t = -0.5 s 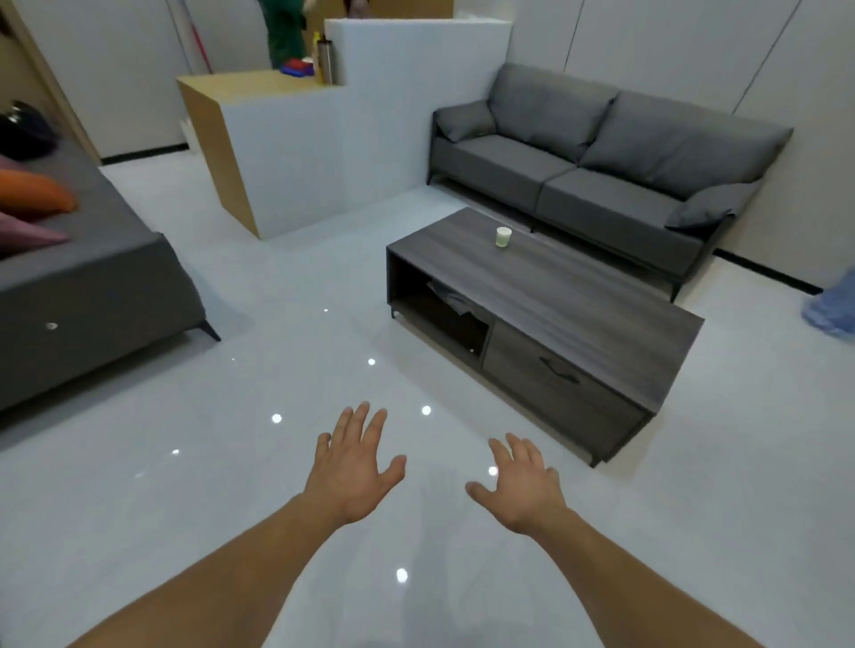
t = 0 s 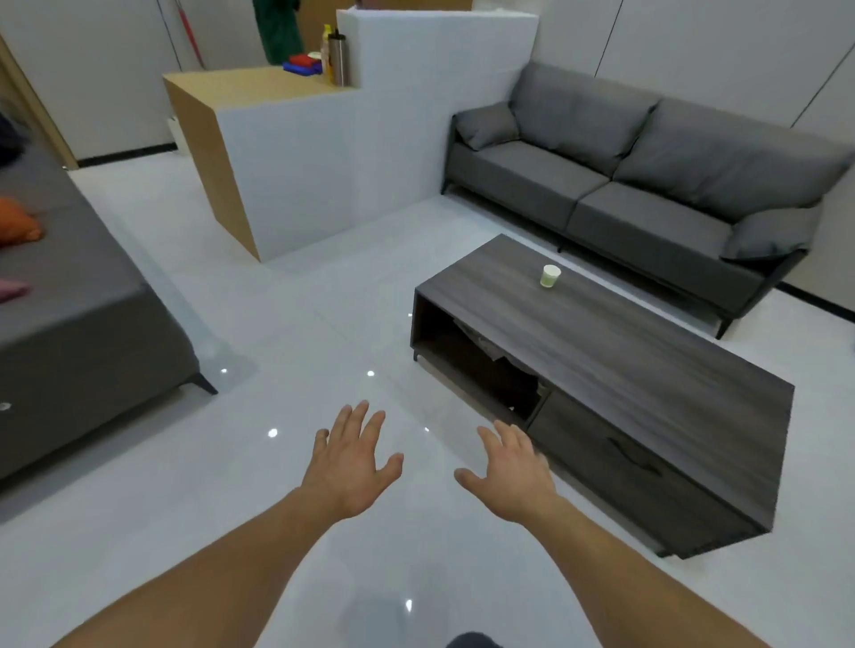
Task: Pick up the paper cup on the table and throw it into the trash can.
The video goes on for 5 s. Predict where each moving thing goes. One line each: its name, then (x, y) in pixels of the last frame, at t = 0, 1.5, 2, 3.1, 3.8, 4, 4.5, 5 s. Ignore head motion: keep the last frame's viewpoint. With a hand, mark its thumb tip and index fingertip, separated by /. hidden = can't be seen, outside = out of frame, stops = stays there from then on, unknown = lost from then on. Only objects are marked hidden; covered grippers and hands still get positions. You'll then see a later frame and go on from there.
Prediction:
white and green paper cup: (549, 277) (549, 277) (549, 277) (421, 221) (421, 206) (428, 224) (440, 274) (444, 256)
white and blue paper cup: hidden (451, 288) (451, 288) (451, 288) (451, 288) (451, 288) (449, 271) (447, 254)
left hand: (397, 448)/(376, 403) (488, 212)/(492, 203) (521, 237)/(522, 229) (421, 192)/(426, 181) (422, 183)/(428, 176) (432, 204)/(438, 197) (439, 258)/(447, 252) (442, 237)/(451, 232)
right hand: (456, 467)/(481, 422) (509, 245)/(530, 250) (540, 259)/(557, 255) (439, 186)/(454, 191) (439, 210)/(450, 207) (449, 230)/(456, 225) (447, 291)/(449, 283) (441, 254)/(452, 256)

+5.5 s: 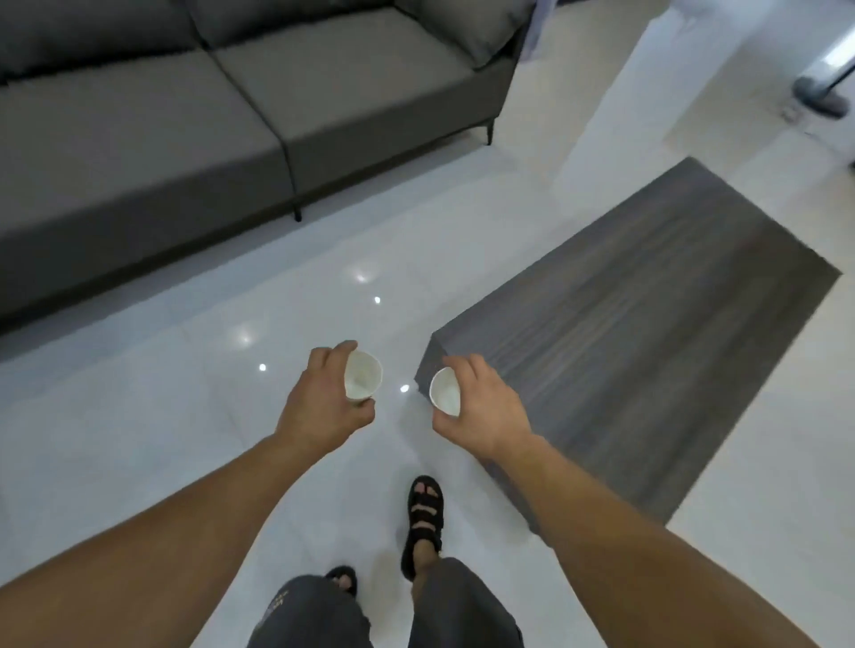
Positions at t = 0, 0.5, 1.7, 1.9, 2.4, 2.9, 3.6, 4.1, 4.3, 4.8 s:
white and green paper cup: (361, 375) (665, 478) outside outside outside outside outside outside outside outside
white and blue paper cup: (446, 391) outside outside outside outside outside outside outside outside outside
left hand: (375, 403)/(353, 343) (762, 593)/(799, 511) outside outside outside outside outside outside outside outside
right hand: (434, 409)/(446, 358) outside outside outside outside outside outside outside outside outside

